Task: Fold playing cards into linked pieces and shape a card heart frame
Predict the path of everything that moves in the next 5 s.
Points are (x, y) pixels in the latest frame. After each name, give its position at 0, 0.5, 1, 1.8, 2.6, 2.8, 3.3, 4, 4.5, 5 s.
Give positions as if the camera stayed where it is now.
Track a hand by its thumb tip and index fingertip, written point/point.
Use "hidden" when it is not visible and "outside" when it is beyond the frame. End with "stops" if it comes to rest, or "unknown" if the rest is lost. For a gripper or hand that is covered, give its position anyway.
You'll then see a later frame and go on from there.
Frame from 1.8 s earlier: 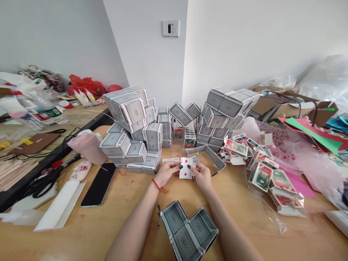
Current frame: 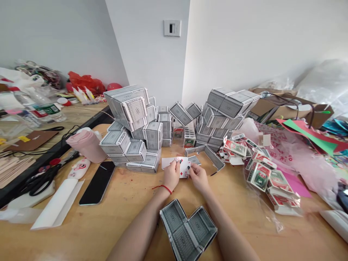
pair of playing cards with red diamond face: (183, 167) (184, 167) (183, 167) (184, 170) (179, 171) (180, 167) (181, 167) (183, 169) (183, 172) (182, 177)
left hand: (179, 163)/(180, 170) (182, 165)/(182, 169) (179, 163)/(180, 170) (182, 164)/(182, 171) (182, 161)/(183, 163) (181, 161)/(182, 160) (178, 162)/(180, 157) (179, 164)/(181, 161) (177, 165)/(181, 165) (178, 167)/(182, 171)
right hand: (188, 168)/(185, 166) (188, 167)/(187, 168) (190, 165)/(187, 170) (188, 165)/(188, 171) (181, 170)/(182, 179) (184, 167)/(184, 175) (186, 166)/(185, 173) (189, 165)/(187, 163) (189, 167)/(188, 165) (185, 168)/(181, 171)

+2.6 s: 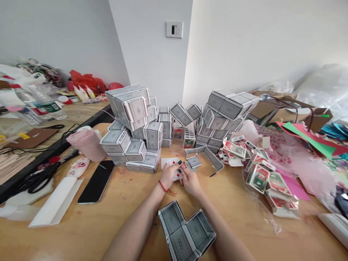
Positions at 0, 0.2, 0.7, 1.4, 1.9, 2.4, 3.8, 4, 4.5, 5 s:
pair of playing cards with red diamond face: (178, 171) (179, 167) (181, 167) (183, 170) (183, 173) (181, 178) (180, 174) (180, 175) (182, 164) (181, 174)
left hand: (182, 162)/(183, 164) (181, 161)/(182, 161) (177, 162)/(179, 158) (179, 164)/(180, 162) (177, 166)/(180, 166) (178, 168)/(181, 172) (181, 164)/(179, 172) (181, 165)/(181, 170) (178, 162)/(176, 163) (180, 164)/(182, 165)
right hand: (180, 171)/(181, 179) (184, 167)/(183, 176) (185, 166)/(185, 173) (189, 165)/(186, 163) (188, 168)/(187, 166) (184, 168)/(180, 171) (181, 170)/(177, 172) (182, 168)/(179, 172) (187, 165)/(188, 169) (185, 167)/(183, 170)

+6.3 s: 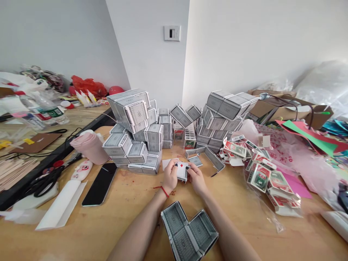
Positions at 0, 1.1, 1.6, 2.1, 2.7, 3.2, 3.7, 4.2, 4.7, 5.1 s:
left hand: (176, 166)/(181, 165) (180, 167)/(179, 165) (183, 167)/(183, 167) (183, 169)/(186, 168) (182, 166)/(186, 166) (183, 166)/(187, 165) (185, 167)/(189, 166) (178, 162)/(182, 163) (179, 164)/(180, 155) (177, 164)/(181, 159)
right hand: (186, 169)/(183, 165) (186, 169)/(183, 173) (186, 170)/(182, 172) (184, 171)/(180, 174) (183, 170)/(178, 171) (184, 171)/(180, 173) (186, 169)/(184, 174) (182, 169)/(183, 174) (186, 167)/(183, 170) (188, 170)/(185, 166)

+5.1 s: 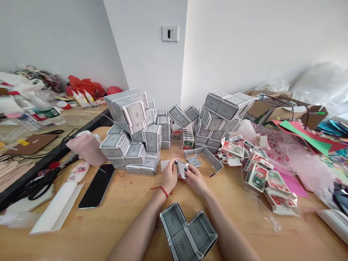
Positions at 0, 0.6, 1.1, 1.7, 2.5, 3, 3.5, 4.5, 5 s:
left hand: (176, 164)/(180, 159) (178, 166)/(181, 161) (176, 165)/(175, 163) (186, 176)/(186, 173) (182, 174)/(186, 160) stops
right hand: (186, 170)/(184, 166) (187, 166)/(183, 166) (192, 164)/(188, 163) (189, 165)/(191, 165) (188, 166)/(189, 159) (187, 166)/(187, 161) stops

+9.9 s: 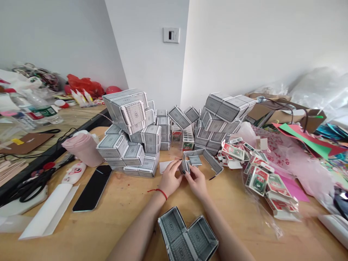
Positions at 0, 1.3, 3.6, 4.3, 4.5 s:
pair of playing cards with red diamond face: (185, 167) (182, 173) (197, 161) stops
pair of playing cards, red pip card and joker: (165, 167) (165, 167) (185, 167) (183, 164) (184, 165)
left hand: (181, 174)/(183, 161) (179, 166)/(177, 173) (177, 167)/(175, 170) (174, 165)/(171, 167) (177, 167)/(173, 169)
right hand: (186, 172)/(184, 165) (180, 175)/(183, 175) unknown

